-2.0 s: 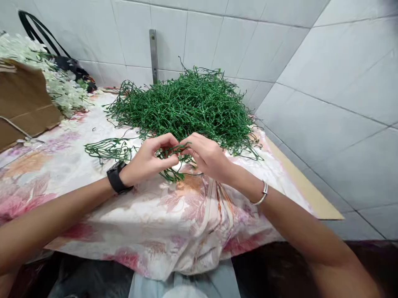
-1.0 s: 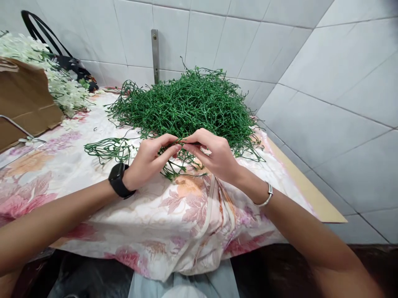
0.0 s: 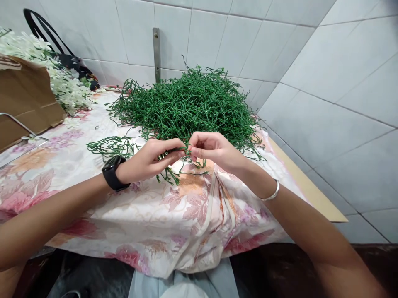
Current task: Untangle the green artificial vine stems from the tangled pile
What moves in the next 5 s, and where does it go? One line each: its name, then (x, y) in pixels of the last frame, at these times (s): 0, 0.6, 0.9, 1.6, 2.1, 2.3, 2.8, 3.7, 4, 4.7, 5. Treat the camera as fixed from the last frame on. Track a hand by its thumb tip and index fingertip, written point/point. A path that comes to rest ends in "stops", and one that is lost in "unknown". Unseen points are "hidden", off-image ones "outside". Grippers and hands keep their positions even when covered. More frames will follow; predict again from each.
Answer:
bunch of green vine stems: (170, 164) (172, 168) (175, 169) (169, 164) (173, 167) (171, 174) (169, 180) (170, 186) (165, 151) (173, 149) (170, 149)
left hand: (183, 155)/(183, 159) (185, 163)/(186, 168) (187, 157)/(186, 164) (184, 148)/(188, 142) (185, 151)/(188, 155) (184, 163)/(186, 170) (185, 175)/(184, 181) (181, 183)/(182, 188) (173, 138)/(177, 120) (186, 160)/(192, 119) (186, 153)/(184, 111)
right hand: (189, 151)/(191, 152) (193, 156)/(194, 159) (195, 149)/(194, 152) (188, 149)/(191, 151) (192, 148)/(191, 151) (191, 160)/(191, 162) (195, 171)/(196, 172) (198, 176)/(198, 180) (212, 124)/(207, 125) (187, 147)/(185, 146) (189, 149)/(189, 149)

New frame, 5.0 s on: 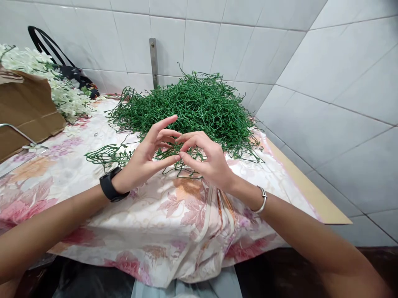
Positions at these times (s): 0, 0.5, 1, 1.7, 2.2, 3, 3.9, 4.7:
bunch of green vine stems: (165, 154) (164, 155) (161, 156) (161, 155) (161, 156) (164, 156) (167, 165) (168, 174)
left hand: (181, 157)/(177, 116) (179, 156)/(177, 149) (174, 156)/(175, 151) (176, 155)/(176, 150) (172, 157)/(175, 154) (181, 157)/(180, 153) (183, 169)/(183, 173) (184, 181)/(183, 187)
right hand: (184, 153)/(184, 153) (185, 153)/(186, 155) (183, 156)/(175, 153) (184, 154)/(179, 149) (184, 154)/(177, 152) (188, 156)/(181, 156) (185, 169)/(187, 170) (188, 163)/(198, 176)

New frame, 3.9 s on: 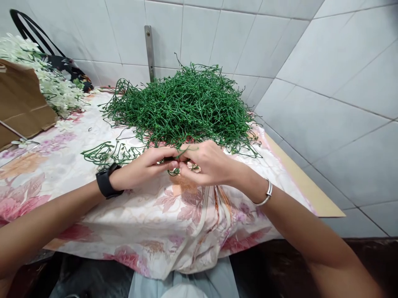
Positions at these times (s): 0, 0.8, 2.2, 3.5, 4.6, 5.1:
bunch of green vine stems: (163, 160) (163, 169) (161, 147) (162, 146) (157, 147) (155, 146)
left hand: (180, 163)/(180, 168) (180, 176)/(180, 182) (167, 139)/(170, 143) (173, 145)/(172, 135) (173, 149)/(171, 143) (173, 147)/(169, 140)
right hand: (182, 164)/(184, 164) (184, 158)/(194, 171) (238, 97)/(241, 129) (181, 139)/(179, 137) (175, 152)/(176, 142) (175, 152)/(174, 143)

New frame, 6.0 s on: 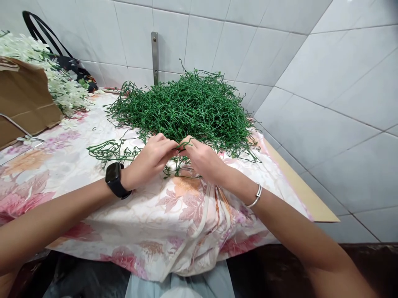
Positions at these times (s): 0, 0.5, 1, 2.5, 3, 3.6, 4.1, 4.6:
bunch of green vine stems: (163, 154) (165, 155) (166, 162) (108, 129) (142, 143) (140, 132) (142, 129) (161, 143)
left hand: (177, 151)/(176, 156) (177, 151)/(177, 154) (182, 167)/(184, 173) (114, 103)/(114, 116) (154, 128)/(156, 132) (163, 118)/(164, 119) (173, 103)/(174, 106) (182, 117)/(184, 119)
right hand: (185, 152)/(180, 152) (183, 152)/(181, 154) (182, 155)/(183, 168) (395, 64)/(379, 106) (259, 81)/(225, 95) (189, 150)/(176, 148) (176, 159)/(161, 152) (188, 133)/(174, 129)

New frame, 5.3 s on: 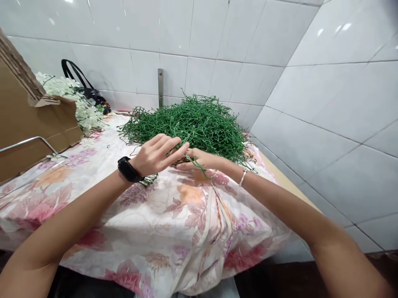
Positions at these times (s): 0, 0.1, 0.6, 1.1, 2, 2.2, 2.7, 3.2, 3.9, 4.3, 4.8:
bunch of green vine stems: (163, 164) (163, 160) (178, 165) (178, 174) (180, 170) (179, 169) (179, 166) (182, 170) (182, 167) (181, 171) (181, 170)
left hand: (175, 151)/(188, 148) (174, 150)/(187, 147) (189, 155)/(188, 142) (187, 150)/(194, 153) (186, 153)/(181, 159) (175, 141)/(168, 160) (185, 147)/(184, 138) (194, 163)/(192, 156) (194, 167)/(192, 156) (196, 169)/(193, 162) (194, 168)/(193, 163)

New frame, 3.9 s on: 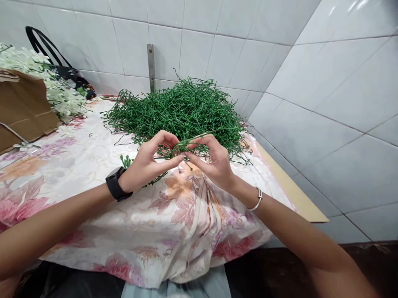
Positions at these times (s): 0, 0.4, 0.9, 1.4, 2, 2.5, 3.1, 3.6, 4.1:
bunch of green vine stems: (168, 157) (168, 162) (168, 161) (167, 163) (167, 163) (166, 165) (167, 168) (168, 179) (168, 181)
left hand: (182, 157)/(180, 145) (185, 159)/(182, 151) (183, 158)/(181, 153) (180, 158)/(181, 152) (181, 157)/(182, 154) (183, 155)/(182, 154) (184, 160)/(183, 161) (189, 175)/(189, 178) (190, 177)/(184, 181)
right hand: (189, 155)/(193, 146) (189, 155)/(186, 150) (187, 154)/(184, 152) (188, 155)/(186, 157) (196, 152)/(187, 157) (192, 152)/(184, 155) (189, 157)/(185, 161) (200, 157)/(204, 170) (200, 149)/(206, 169)

